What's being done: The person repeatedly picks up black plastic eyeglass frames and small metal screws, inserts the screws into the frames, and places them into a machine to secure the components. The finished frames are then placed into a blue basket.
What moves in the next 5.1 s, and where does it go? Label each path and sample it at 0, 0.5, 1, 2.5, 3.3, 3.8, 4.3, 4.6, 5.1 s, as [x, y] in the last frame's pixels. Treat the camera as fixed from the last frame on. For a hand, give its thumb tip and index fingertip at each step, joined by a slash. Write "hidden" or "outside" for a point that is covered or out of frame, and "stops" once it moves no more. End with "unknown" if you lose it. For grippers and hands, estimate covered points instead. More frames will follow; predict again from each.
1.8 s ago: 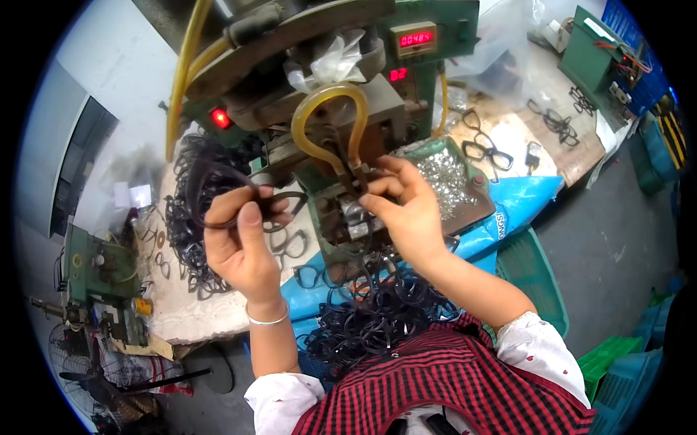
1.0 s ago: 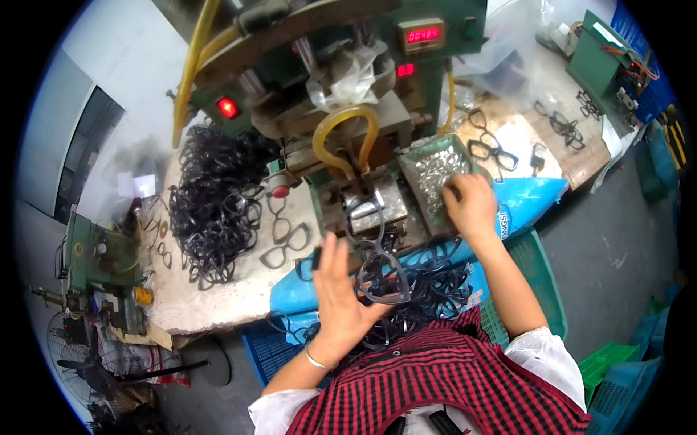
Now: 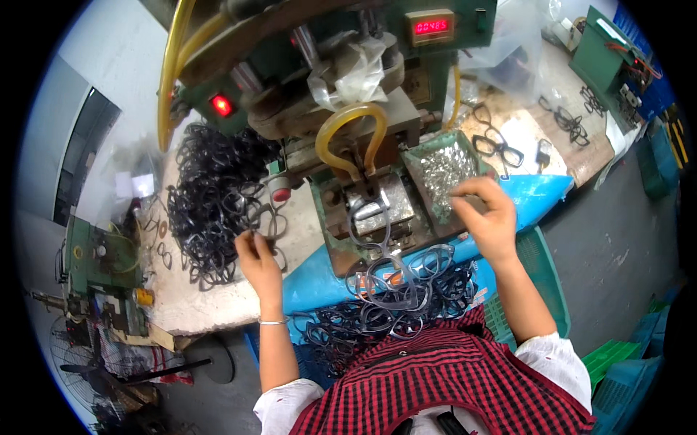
black eyeglass frame: [265, 231] [261, 221] [383, 255] [376, 253] hidden hidden hidden hidden hidden
black eyeglass frame: [277, 215] [277, 215] [277, 215] [270, 217] [382, 250] [376, 246] [379, 257] stops
black eyeglass frame: hidden hidden hidden hidden [273, 221] [273, 221] [286, 199] [277, 215] [266, 222]
left hand: [263, 235]/[261, 233] [247, 232]/[251, 221] [383, 265]/[390, 254] [273, 218]/[263, 219] [368, 271]/[380, 264] [397, 260]/[404, 248] [299, 192]/[287, 187] [293, 219]/[265, 208] [265, 218]/[271, 215]
right hand: [455, 200]/[455, 193] [377, 192]/[385, 155] [447, 178]/[448, 165] [409, 190]/[406, 170] [402, 197]/[399, 163] [468, 171]/[468, 159] [449, 157]/[447, 150] [501, 201]/[502, 194] [386, 183]/[390, 155]

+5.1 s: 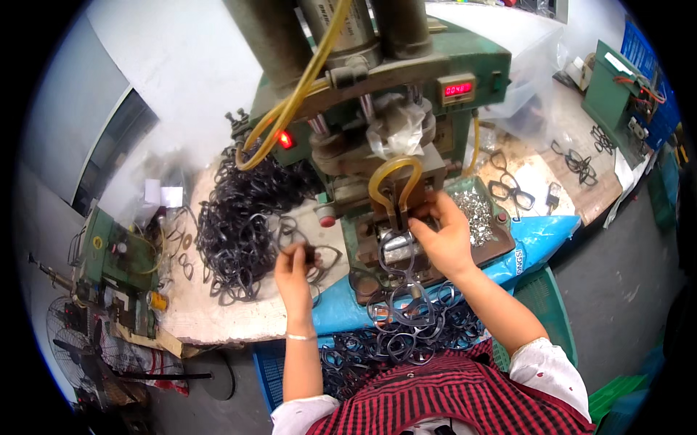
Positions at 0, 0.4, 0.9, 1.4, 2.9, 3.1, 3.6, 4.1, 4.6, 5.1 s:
black eyeglass frame: [300, 248] [295, 260] [404, 278] [401, 283] [401, 283] hidden hidden hidden hidden hidden
black eyeglass frame: hidden hidden [313, 281] [313, 281] [278, 237] [340, 268] [408, 281] stops
black eyeglass frame: hidden hidden hidden hidden [324, 250] [324, 250] [324, 250] [324, 250] [292, 248] [305, 263]
left hand: [299, 245]/[305, 243] [280, 272]/[284, 261] [396, 296]/[411, 281] [315, 316]/[313, 305] [276, 250]/[279, 239] [339, 293]/[339, 285] [403, 294]/[411, 283] [280, 280]/[276, 265] [297, 248]/[292, 246] [306, 254]/[310, 251]
right hand: [412, 222]/[417, 198] [403, 229]/[413, 195] [472, 226]/[474, 220] [458, 217]/[461, 212] [402, 231]/[412, 198] [408, 241]/[415, 204] [457, 231]/[456, 221] [476, 217]/[473, 211] [514, 248]/[514, 241] [414, 227]/[417, 211]

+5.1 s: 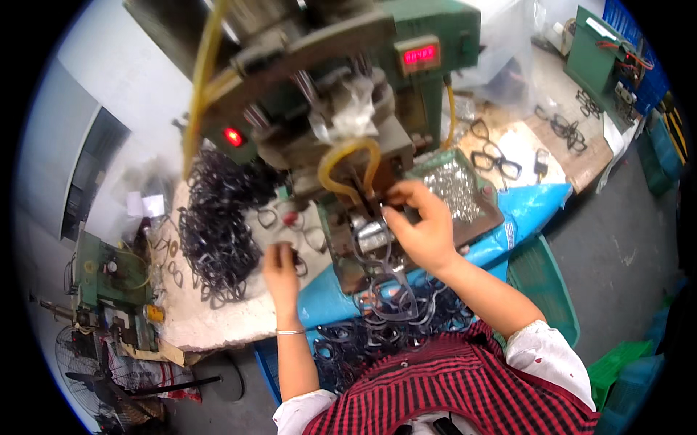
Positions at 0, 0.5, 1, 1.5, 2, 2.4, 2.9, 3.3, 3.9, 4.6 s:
black eyeglass frame: [285, 257] [286, 245] [380, 264] [382, 271] [382, 271] [382, 271] hidden hidden hidden hidden
black eyeglass frame: hidden hidden hidden hidden hidden hidden [247, 246] [383, 269] [376, 269] [376, 269]
pile of black eyeglass frames: [221, 223] [221, 223] [221, 223] [221, 223] [221, 223] [233, 207] [233, 219] stops
left hand: [286, 247]/[290, 244] [293, 252]/[297, 244] [377, 285]/[390, 272] [304, 235]/[305, 226] [173, 281]/[176, 277] [225, 233]/[221, 232] [228, 256]/[230, 248] [383, 281]/[391, 270] [272, 306]/[257, 296] [285, 225]/[280, 222]
right hand: [390, 210]/[392, 192] [384, 224]/[383, 187] [450, 196]/[452, 188] [447, 198]/[448, 192] [495, 214]/[494, 208] [405, 205]/[403, 187] [376, 219]/[385, 178] [447, 200]/[449, 189] [466, 196]/[469, 194] [489, 218]/[490, 212]

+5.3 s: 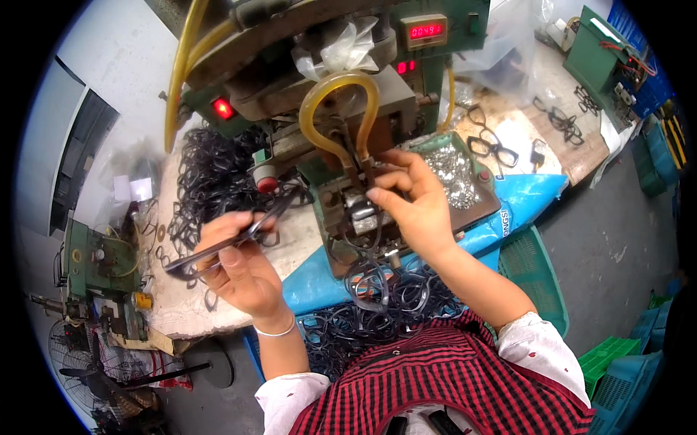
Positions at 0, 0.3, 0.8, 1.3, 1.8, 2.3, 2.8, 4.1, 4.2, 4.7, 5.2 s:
black eyeglass frame: [234, 237] [309, 223] [370, 243] [376, 251] [376, 251] [376, 251] hidden hidden hidden hidden hidden
black eyeglass frame: [212, 296] [212, 296] [212, 296] [212, 296] [213, 287] [276, 241] [327, 220] [376, 253] [376, 253] [376, 253] hidden
black eyeglass frame: hidden hidden hidden hidden hidden hidden hidden hidden hidden [244, 229] [277, 275]
left hand: [232, 241]/[234, 227] [310, 247]/[317, 238] [383, 261]/[390, 249] [190, 288]/[187, 287] [210, 286]/[209, 290] [264, 238]/[266, 232] [319, 248]/[325, 236] [239, 226]/[232, 230] [242, 227]/[235, 229] [243, 219]/[245, 219] [284, 288]/[278, 270]
right hand: [373, 192]/[381, 157] [385, 211]/[379, 167] [436, 169]/[437, 163] [443, 169]/[443, 164] [490, 200]/[489, 193] [383, 190]/[391, 163] [389, 208]/[383, 174] [438, 171]/[438, 165] [445, 176]/[446, 169] [398, 193]/[397, 178] [372, 198]/[378, 158]

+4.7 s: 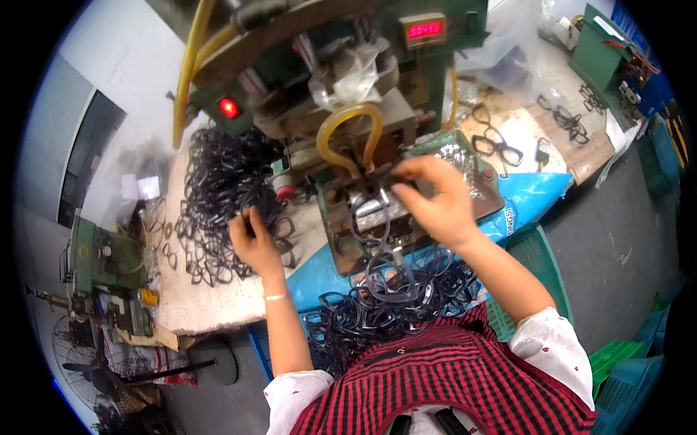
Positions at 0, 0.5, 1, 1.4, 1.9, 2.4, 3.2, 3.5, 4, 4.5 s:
black eyeglass frame: [253, 223] [284, 267] [384, 245] [383, 247] [383, 247] [383, 247] hidden hidden hidden hidden
black eyeglass frame: hidden hidden hidden hidden hidden [255, 212] [375, 248] [380, 231] [390, 244] [390, 244]
left hand: [252, 213]/[254, 213] [291, 280]/[285, 262] [384, 256]/[394, 247] [348, 281]/[348, 272] [270, 205]/[265, 192] [270, 206]/[260, 198] [404, 285]/[368, 280] [426, 278]/[397, 275] [375, 306]/[355, 292] [268, 246]/[265, 243]
right hand: [406, 191]/[405, 175] [380, 194]/[387, 156] [458, 186]/[459, 177] [457, 172]/[455, 167] [457, 183]/[458, 177] [405, 183]/[408, 171] [435, 193]/[432, 170] [463, 170]/[466, 163] [468, 171]/[468, 163] [447, 178]/[446, 171]

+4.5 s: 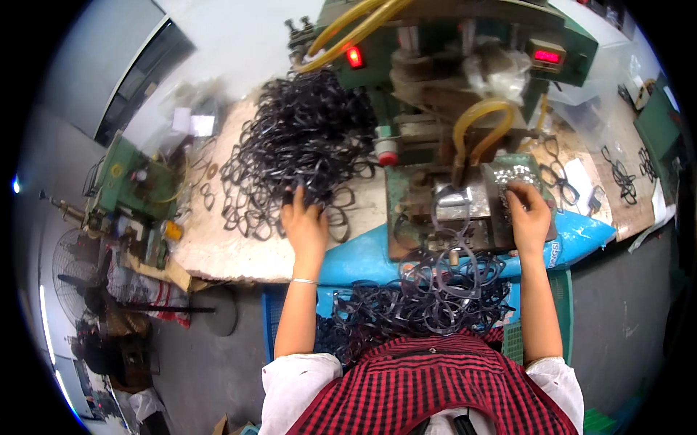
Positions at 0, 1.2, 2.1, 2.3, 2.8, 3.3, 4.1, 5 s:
black eyeglass frame: hidden [344, 207] [450, 244] [448, 240] [452, 263] [493, 268] [462, 263] [450, 217]
translucent dark eyeglass frame: hidden [349, 210] [449, 265] [455, 248] [450, 260] [481, 273] [508, 268] [485, 234]
left hand: [319, 216]/[316, 212] [319, 204]/[328, 198] [437, 255]/[453, 244] [443, 250]/[454, 241] [450, 264]/[448, 260] [470, 253]/[472, 251] [470, 297]/[461, 259] [445, 223]/[465, 242]
right hand: [511, 196]/[512, 190] [459, 200]/[473, 163] [515, 194]/[517, 189] [524, 202]/[524, 198] [530, 222]/[535, 204] [511, 273]/[496, 269] [522, 263]/[499, 277] [531, 198]/[533, 196]

